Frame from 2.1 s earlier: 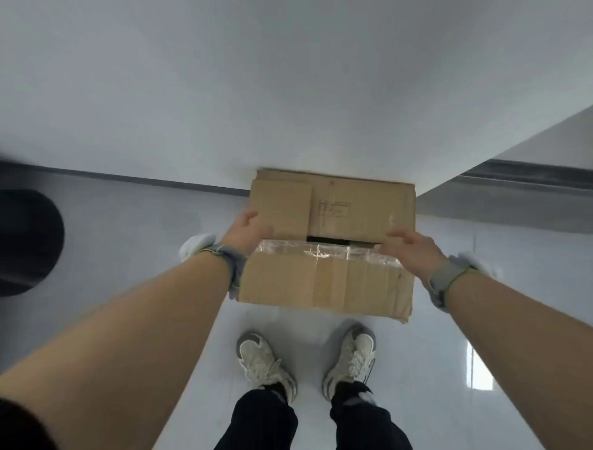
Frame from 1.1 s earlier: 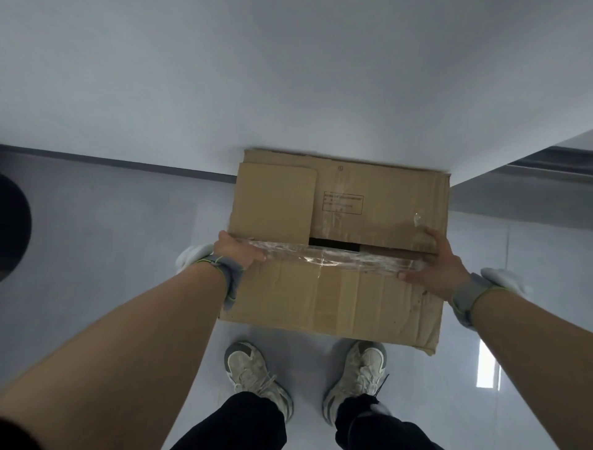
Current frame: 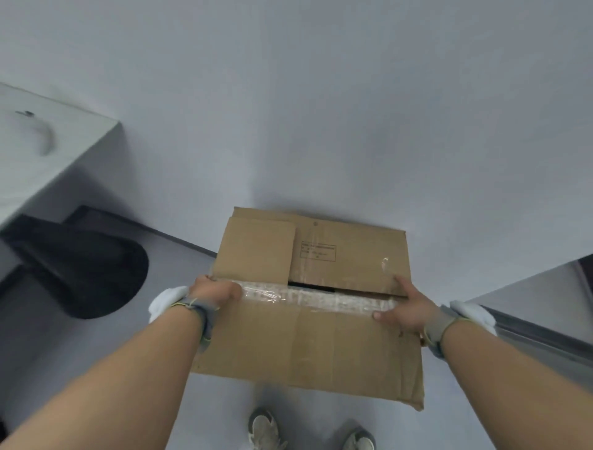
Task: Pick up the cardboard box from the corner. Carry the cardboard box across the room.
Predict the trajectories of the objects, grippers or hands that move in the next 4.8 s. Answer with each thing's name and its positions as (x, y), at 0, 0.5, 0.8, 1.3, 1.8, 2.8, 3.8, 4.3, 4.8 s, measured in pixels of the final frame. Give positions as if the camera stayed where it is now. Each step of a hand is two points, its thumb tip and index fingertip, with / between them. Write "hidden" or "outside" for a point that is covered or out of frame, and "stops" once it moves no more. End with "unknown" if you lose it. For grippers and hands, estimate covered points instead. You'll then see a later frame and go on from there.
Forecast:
brown cardboard box: (311, 299) (245, 286) (241, 298) (235, 392) outside hidden hidden hidden hidden
left hand: (241, 292)/(218, 282) (128, 305)/(107, 298) (116, 358)/(80, 375) outside unknown
right hand: (372, 313)/(393, 274) (319, 265)/(335, 223) (313, 253)/(314, 206) (280, 287)/(266, 240) outside unknown

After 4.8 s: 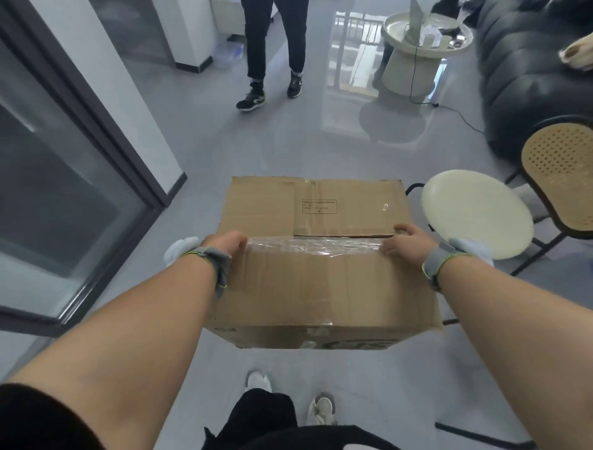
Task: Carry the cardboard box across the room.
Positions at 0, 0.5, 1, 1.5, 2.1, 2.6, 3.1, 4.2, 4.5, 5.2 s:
brown cardboard box: (319, 259) (320, 180) (350, 115) (355, 69) (343, 25) (351, 3) outside outside outside outside
left hand: (246, 245)/(243, 248) (258, 160)/(250, 168) (299, 94)/(293, 98) (312, 48)/(302, 61) (308, 4)/(303, 8) outside outside outside outside outside
right hand: (381, 246)/(390, 227) (374, 173)/(387, 164) (395, 108)/(407, 105) (393, 57)/(403, 58) (376, 18)/(386, 21) outside/(386, 0) outside outside outside outside

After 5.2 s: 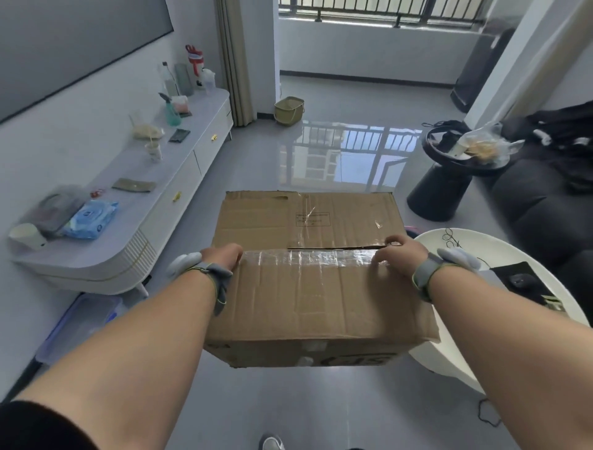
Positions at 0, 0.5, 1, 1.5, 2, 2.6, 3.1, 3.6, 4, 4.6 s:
brown cardboard box: (314, 275) (319, 215) (330, 163) (325, 133) (325, 112) (345, 89) (351, 77) (351, 67) (358, 67) (375, 50)
left hand: (237, 262)/(234, 267) (258, 197)/(254, 202) (280, 149)/(273, 153) (281, 121)/(279, 125) (291, 97)/(286, 98) (314, 78)/(311, 81) (322, 67)/(320, 69) (324, 57)/(323, 57) (336, 55)/(332, 56) (352, 43)/(352, 39)
right hand: (371, 260)/(380, 244) (363, 202)/(371, 194) (368, 151)/(371, 145) (357, 125)/(363, 123) (356, 106)/(363, 106) (370, 85)/(375, 87) (375, 72)/(379, 74) (374, 65)/(379, 66) (381, 63)/(385, 65) (395, 48)/(399, 50)

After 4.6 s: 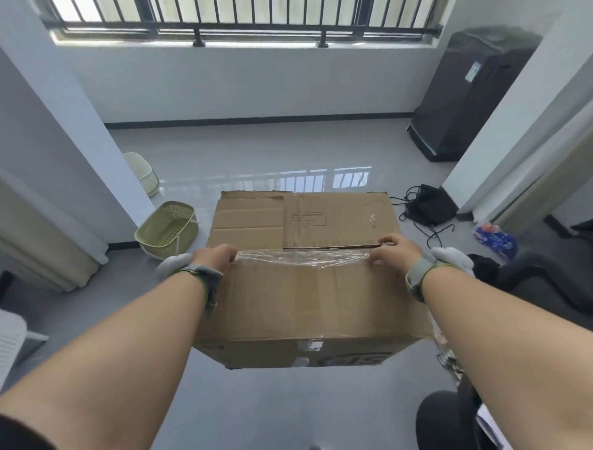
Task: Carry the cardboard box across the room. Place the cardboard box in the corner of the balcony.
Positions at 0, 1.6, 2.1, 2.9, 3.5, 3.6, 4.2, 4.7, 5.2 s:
brown cardboard box: (307, 275) (307, 108) (292, 83) (281, 56) (262, 43) (259, 41) (232, 25) (211, 20) (191, 19)
left hand: (226, 261)/(220, 266) (264, 93)/(262, 94) (256, 68)/(253, 71) (249, 46)/(247, 46) (232, 35)/(233, 35) (229, 32)/(230, 34) (205, 17)/(203, 22) (187, 13)/(187, 20) (169, 15)/(168, 19)
right hand: (368, 255)/(375, 241) (340, 101)/(344, 100) (322, 77)/(328, 78) (304, 52)/(308, 53) (281, 37)/(283, 38) (277, 35)/(280, 36) (248, 19)/(250, 20) (222, 13)/(221, 15) (197, 12)/(195, 13)

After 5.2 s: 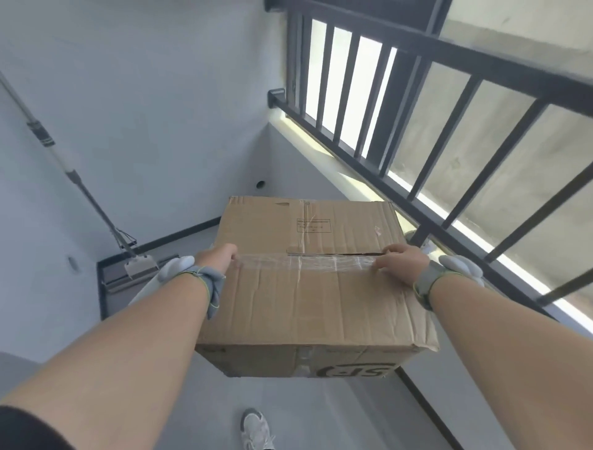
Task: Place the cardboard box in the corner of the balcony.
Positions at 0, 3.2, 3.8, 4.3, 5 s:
brown cardboard box: (312, 282) (233, 141) (237, 158) (241, 177) (245, 194)
left hand: (234, 258)/(222, 267) (183, 156)/(181, 165) (200, 174)/(198, 171) (210, 192)/(209, 191) (218, 208)/(216, 206)
right hand: (372, 264)/(376, 253) (259, 125)/(260, 122) (263, 152)/(264, 147) (265, 171)/(265, 164) (267, 190)/(268, 182)

